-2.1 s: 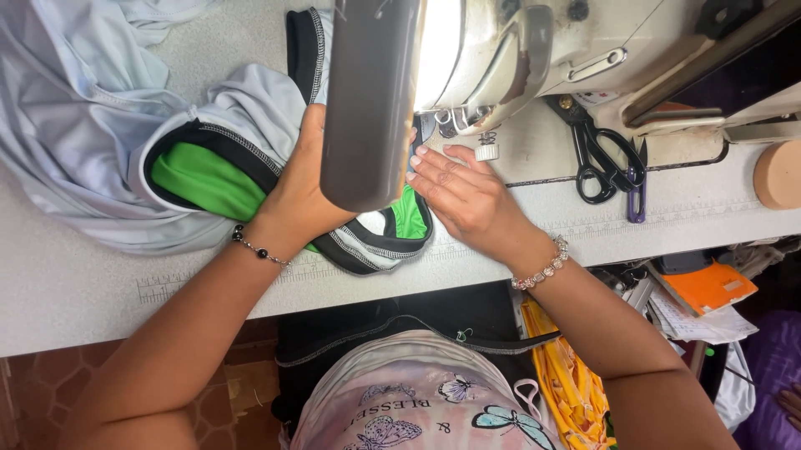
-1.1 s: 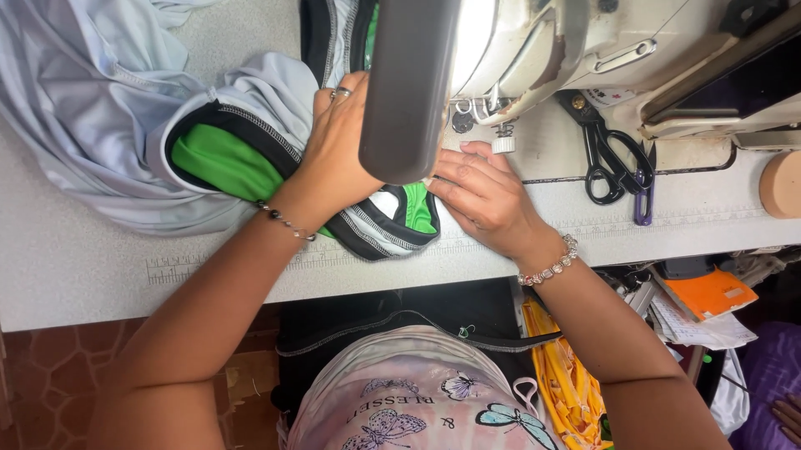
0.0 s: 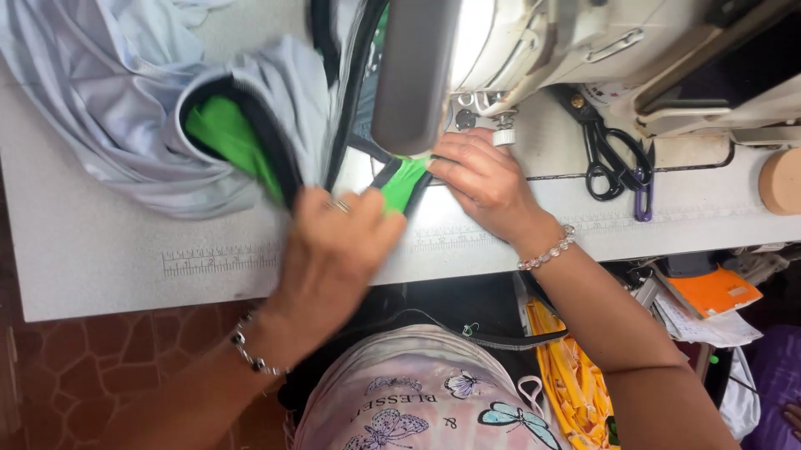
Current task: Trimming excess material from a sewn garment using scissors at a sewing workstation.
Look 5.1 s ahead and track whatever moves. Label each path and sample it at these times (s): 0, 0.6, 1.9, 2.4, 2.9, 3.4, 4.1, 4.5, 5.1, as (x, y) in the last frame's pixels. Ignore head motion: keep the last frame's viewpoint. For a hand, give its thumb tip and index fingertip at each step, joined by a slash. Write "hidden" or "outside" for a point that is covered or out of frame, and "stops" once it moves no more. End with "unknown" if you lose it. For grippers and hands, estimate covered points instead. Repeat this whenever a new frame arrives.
light grey jersey with green panels and black trim: (213, 106) (210, 115) (214, 100) (211, 88) (208, 130) (236, 138) (241, 140) (220, 132) (229, 139)
left hand: (370, 211)/(380, 242) (428, 225)/(437, 174) (422, 188)/(407, 159) (412, 189)/(412, 158) (403, 231)/(376, 242) (418, 200)/(444, 176) (407, 214)/(435, 185) (403, 189)/(396, 176) (426, 218)/(427, 216)
right hand: (436, 171)/(429, 168) (452, 225)/(441, 218) (440, 183)/(431, 175) (440, 168)/(437, 172) (422, 174)/(415, 167) (452, 230)/(435, 221) (446, 214)/(434, 212) (437, 182)/(434, 185) (441, 206)/(430, 200)

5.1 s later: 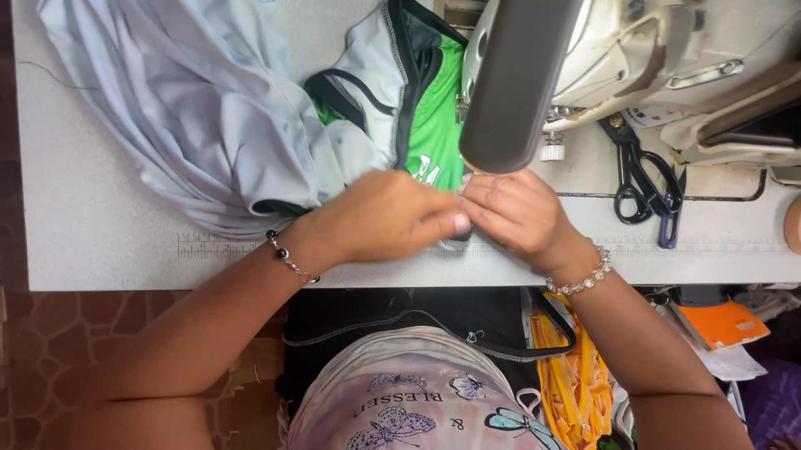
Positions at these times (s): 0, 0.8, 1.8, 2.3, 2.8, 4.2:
light grey jersey with green panels and black trim: (257, 125) (263, 118) (236, 115) (274, 131) (267, 116) (246, 92)
left hand: (449, 225)/(448, 222) (419, 207)/(446, 196) (376, 141)/(371, 120) (438, 167)/(428, 142) (414, 187)/(443, 181) (422, 162)/(430, 148)
right hand: (467, 216)/(455, 207) (477, 220)/(468, 220) (473, 168)/(464, 169) (479, 239)/(459, 202) (497, 205)/(474, 205) (506, 160)/(489, 166)

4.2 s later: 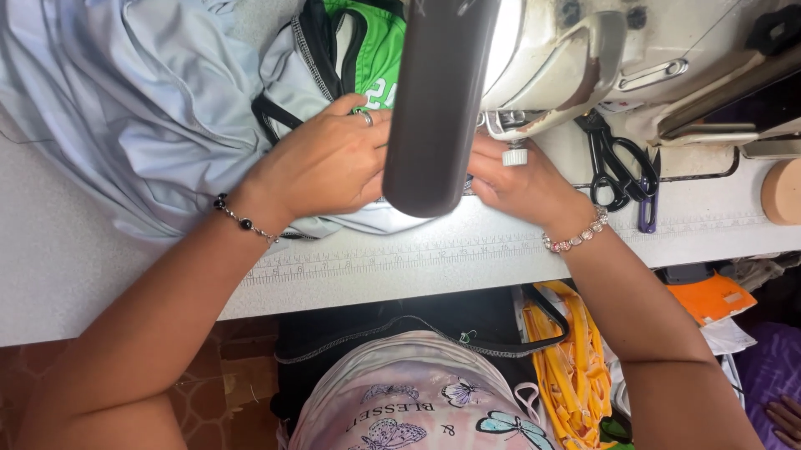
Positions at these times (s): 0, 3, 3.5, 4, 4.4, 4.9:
light grey jersey with green panels and black trim: (200, 119) (188, 91) (192, 105) (192, 95) (213, 118) (207, 106)
left hand: (391, 172)/(400, 156) (406, 164)/(417, 141) (411, 163)/(415, 150) (366, 172)/(356, 127) (480, 245)/(451, 242) (417, 128)/(405, 112)

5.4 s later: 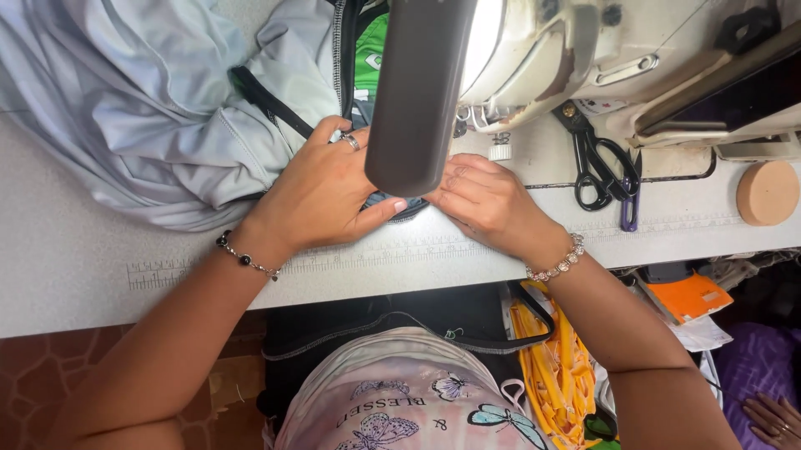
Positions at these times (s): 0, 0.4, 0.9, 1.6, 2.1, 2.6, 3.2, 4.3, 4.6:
light grey jersey with green panels and black trim: (194, 119) (195, 118) (226, 138) (227, 147) (163, 127) (195, 128) (200, 134) (209, 164) (215, 154)
left hand: (400, 200)/(394, 185) (402, 222)/(386, 219) (388, 191)/(436, 171) (387, 184)/(408, 160) (313, 159)/(319, 182) (411, 162)/(411, 125) (411, 233)/(392, 200) (438, 189)/(421, 177) (420, 216)/(437, 206)
right hand: (429, 194)/(426, 197) (435, 179)/(430, 187) (436, 220)/(428, 216) (439, 196)/(425, 184) (429, 161)/(420, 164) (430, 232)/(420, 226) (436, 222)/(426, 213) (430, 249)/(417, 240) (441, 252)/(430, 244)

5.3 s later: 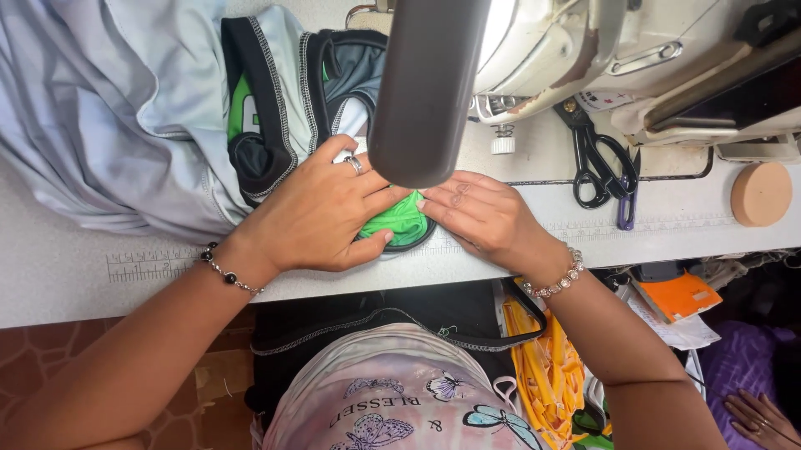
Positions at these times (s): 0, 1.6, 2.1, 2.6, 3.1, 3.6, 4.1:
light grey jersey with green panels and black trim: (194, 131) (173, 117) (154, 50) (73, 70) (91, 87) (80, 74) (75, 61)
purple thread snips: (628, 194) (628, 194) (628, 194) (628, 194) (628, 201) (589, 197) (390, 169)
left hand: (388, 233)/(405, 191) (392, 148)/(372, 149) (427, 106)/(431, 58) (340, 167)/(333, 101) (373, 157)/(373, 165) (364, 136)/(355, 147) (363, 129)/(354, 140)

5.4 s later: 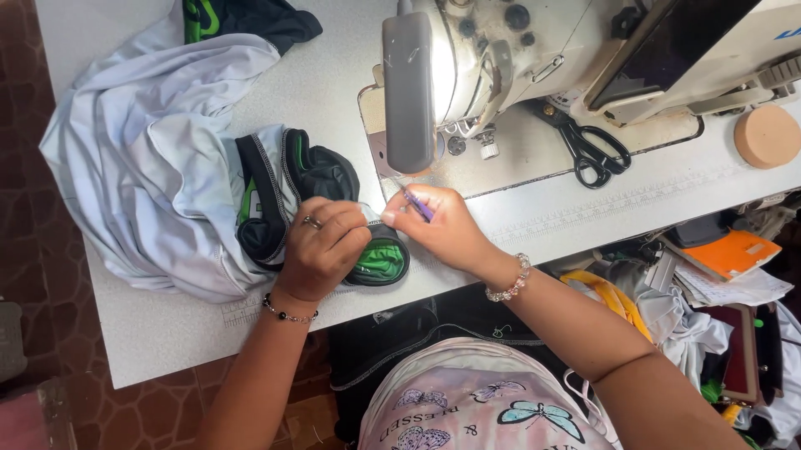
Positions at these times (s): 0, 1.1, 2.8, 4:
light grey jersey with green panels and black trim: (206, 162) (211, 162) (325, 239) (351, 251)
purple thread snips: (417, 204) (549, 188) (671, 171) (671, 171)
left hand: (371, 216)/(366, 237) (395, 218)/(398, 207) unknown
right hand: (383, 215)/(383, 214) (529, 185)/(530, 192) (454, 245)/(446, 216) (502, 208)/(502, 207)

